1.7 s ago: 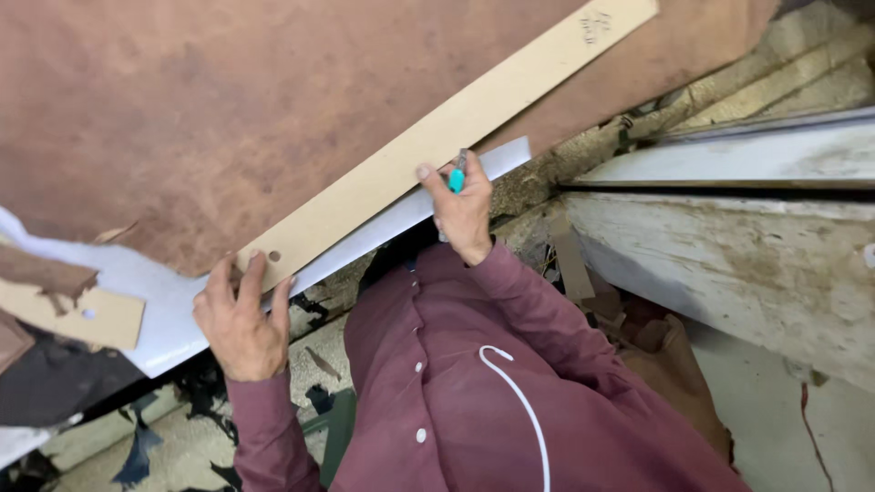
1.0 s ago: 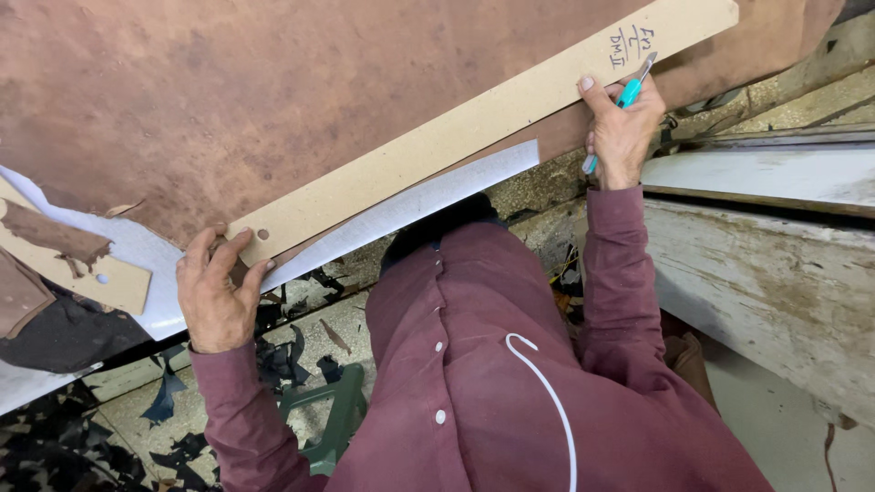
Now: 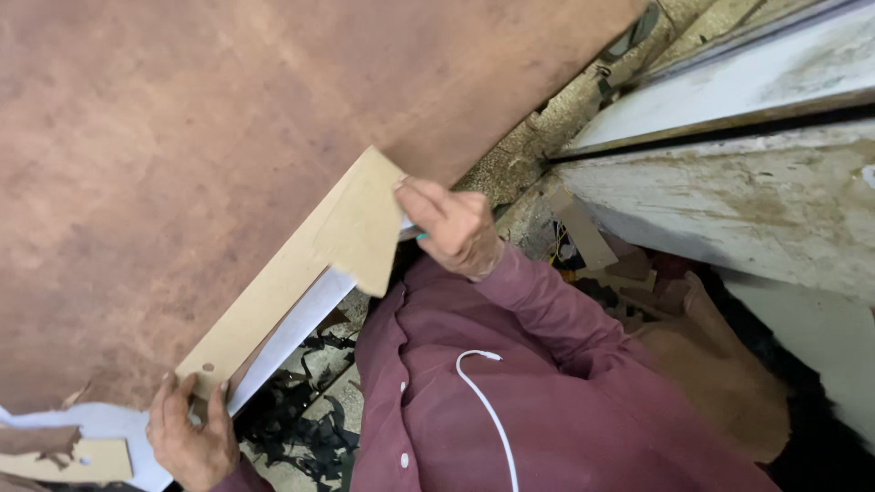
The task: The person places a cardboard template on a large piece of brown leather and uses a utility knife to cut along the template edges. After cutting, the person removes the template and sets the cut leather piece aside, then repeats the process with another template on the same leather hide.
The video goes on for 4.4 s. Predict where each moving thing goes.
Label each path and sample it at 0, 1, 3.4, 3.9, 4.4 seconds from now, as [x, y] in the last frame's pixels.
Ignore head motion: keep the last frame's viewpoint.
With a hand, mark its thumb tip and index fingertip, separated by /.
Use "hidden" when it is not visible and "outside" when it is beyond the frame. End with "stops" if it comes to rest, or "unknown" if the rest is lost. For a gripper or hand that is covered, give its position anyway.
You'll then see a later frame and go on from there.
long straight cardboard template: [309, 250] [352, 197] [299, 183] stops
large brown leather hide: [219, 123] [219, 123] outside [139, 42] [187, 89]
teal utility knife: [458, 168] [399, 272] outside outside outside
left hand: [222, 386]/[193, 383] [240, 386]/[197, 371] outside outside outside
right hand: [418, 198]/[415, 172] [384, 283]/[384, 295] outside unknown

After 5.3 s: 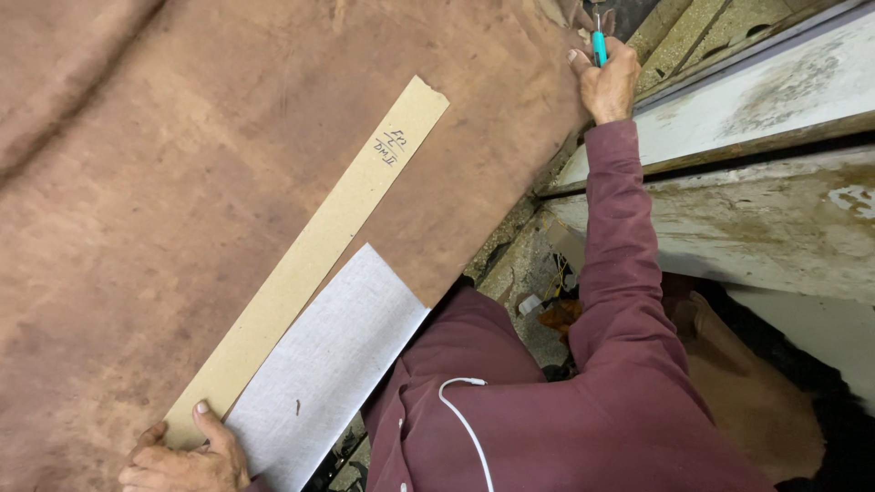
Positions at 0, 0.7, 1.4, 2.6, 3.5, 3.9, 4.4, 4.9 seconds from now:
long straight cardboard template: [312, 254] [307, 259] [311, 253] [312, 250] [301, 258] [295, 272] [301, 264] [326, 222]
large brown leather hide: [205, 157] [203, 141] hidden [219, 206] stops
teal utility knife: [599, 48] outside hidden hidden [436, 112] [436, 128] stops
left hand: [204, 422]/[172, 446] [187, 419]/[145, 442] [199, 427]/[159, 448] [207, 411]/[166, 429] [189, 452]/[170, 460] [180, 459]/[143, 455] [183, 461]/[141, 452] outside
right hand: [570, 48]/[589, 52] outside unknown

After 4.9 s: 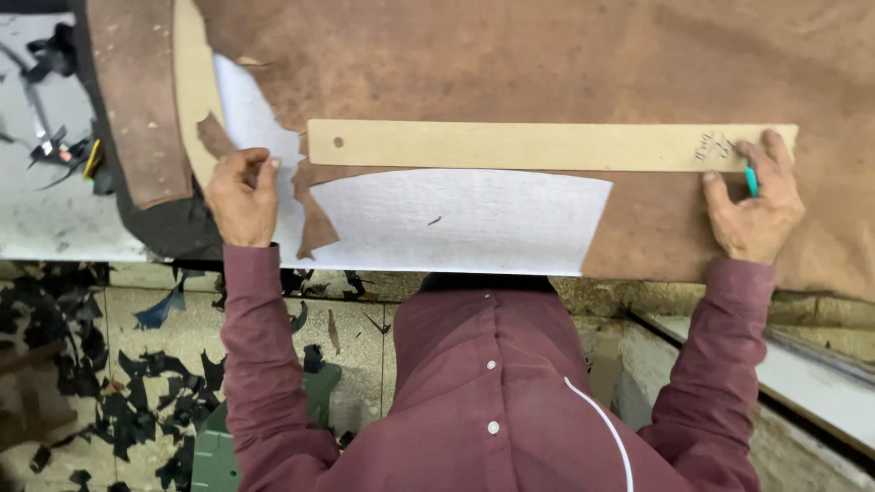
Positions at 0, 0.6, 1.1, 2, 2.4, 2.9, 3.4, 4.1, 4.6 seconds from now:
long straight cardboard template: [547, 146] [561, 143] [541, 148] [514, 149] [502, 147] [537, 147] stops
large brown leather hide: [561, 55] [561, 55] [561, 55] [561, 55] [561, 55] [561, 55] [550, 67] [577, 132] [496, 2]
teal utility knife: [752, 180] [748, 180] [744, 183] [798, 219] [822, 286] [795, 318] [763, 300] [813, 394] [744, 390]
left hand: [278, 164]/[267, 153] [297, 182]/[290, 182] [331, 168]/[320, 145] [305, 178]/[296, 153] [303, 184]/[294, 159] [528, 308]/[525, 274] [572, 278]/[548, 259] [560, 292]/[561, 282] [523, 306]/[534, 304]
right hand: [716, 180]/[741, 150] [729, 177]/[751, 152] [724, 174]/[750, 151] [798, 198]/[821, 180] [847, 256]/outside [774, 291]/[808, 288] [760, 274]/[767, 267] [784, 367]/[783, 373] [723, 366]/[724, 364]

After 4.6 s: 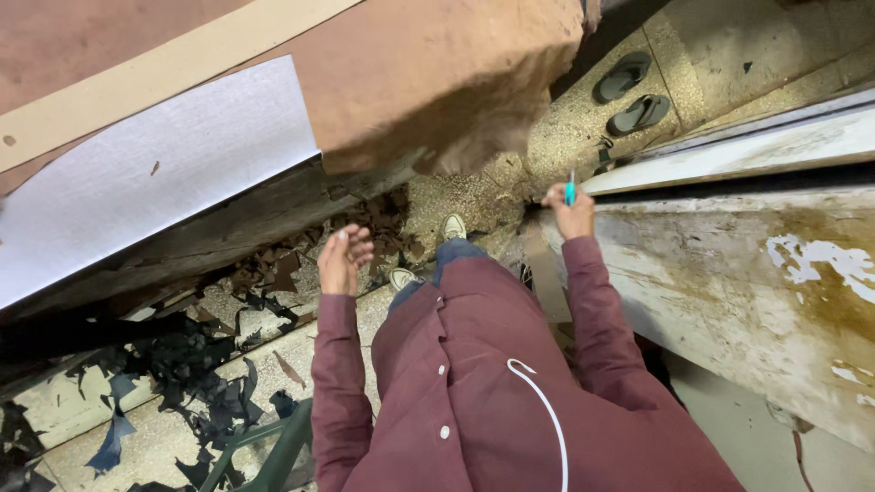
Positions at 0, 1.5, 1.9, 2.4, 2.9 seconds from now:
long straight cardboard template: [178, 64] [178, 64] [210, 49] [232, 123] [239, 107]
large brown leather hide: [178, 21] [178, 21] [178, 21] [178, 21] outside
teal utility knife: [570, 194] [416, 206] [412, 48] outside outside
left hand: [343, 225]/[357, 221] [322, 285]/[320, 263] [242, 131]/[226, 114] [243, 87]/[193, 81] [267, 85]/[203, 59]
right hand: [544, 185]/[544, 182] [400, 209]/[392, 208] [421, 41]/outside outside outside

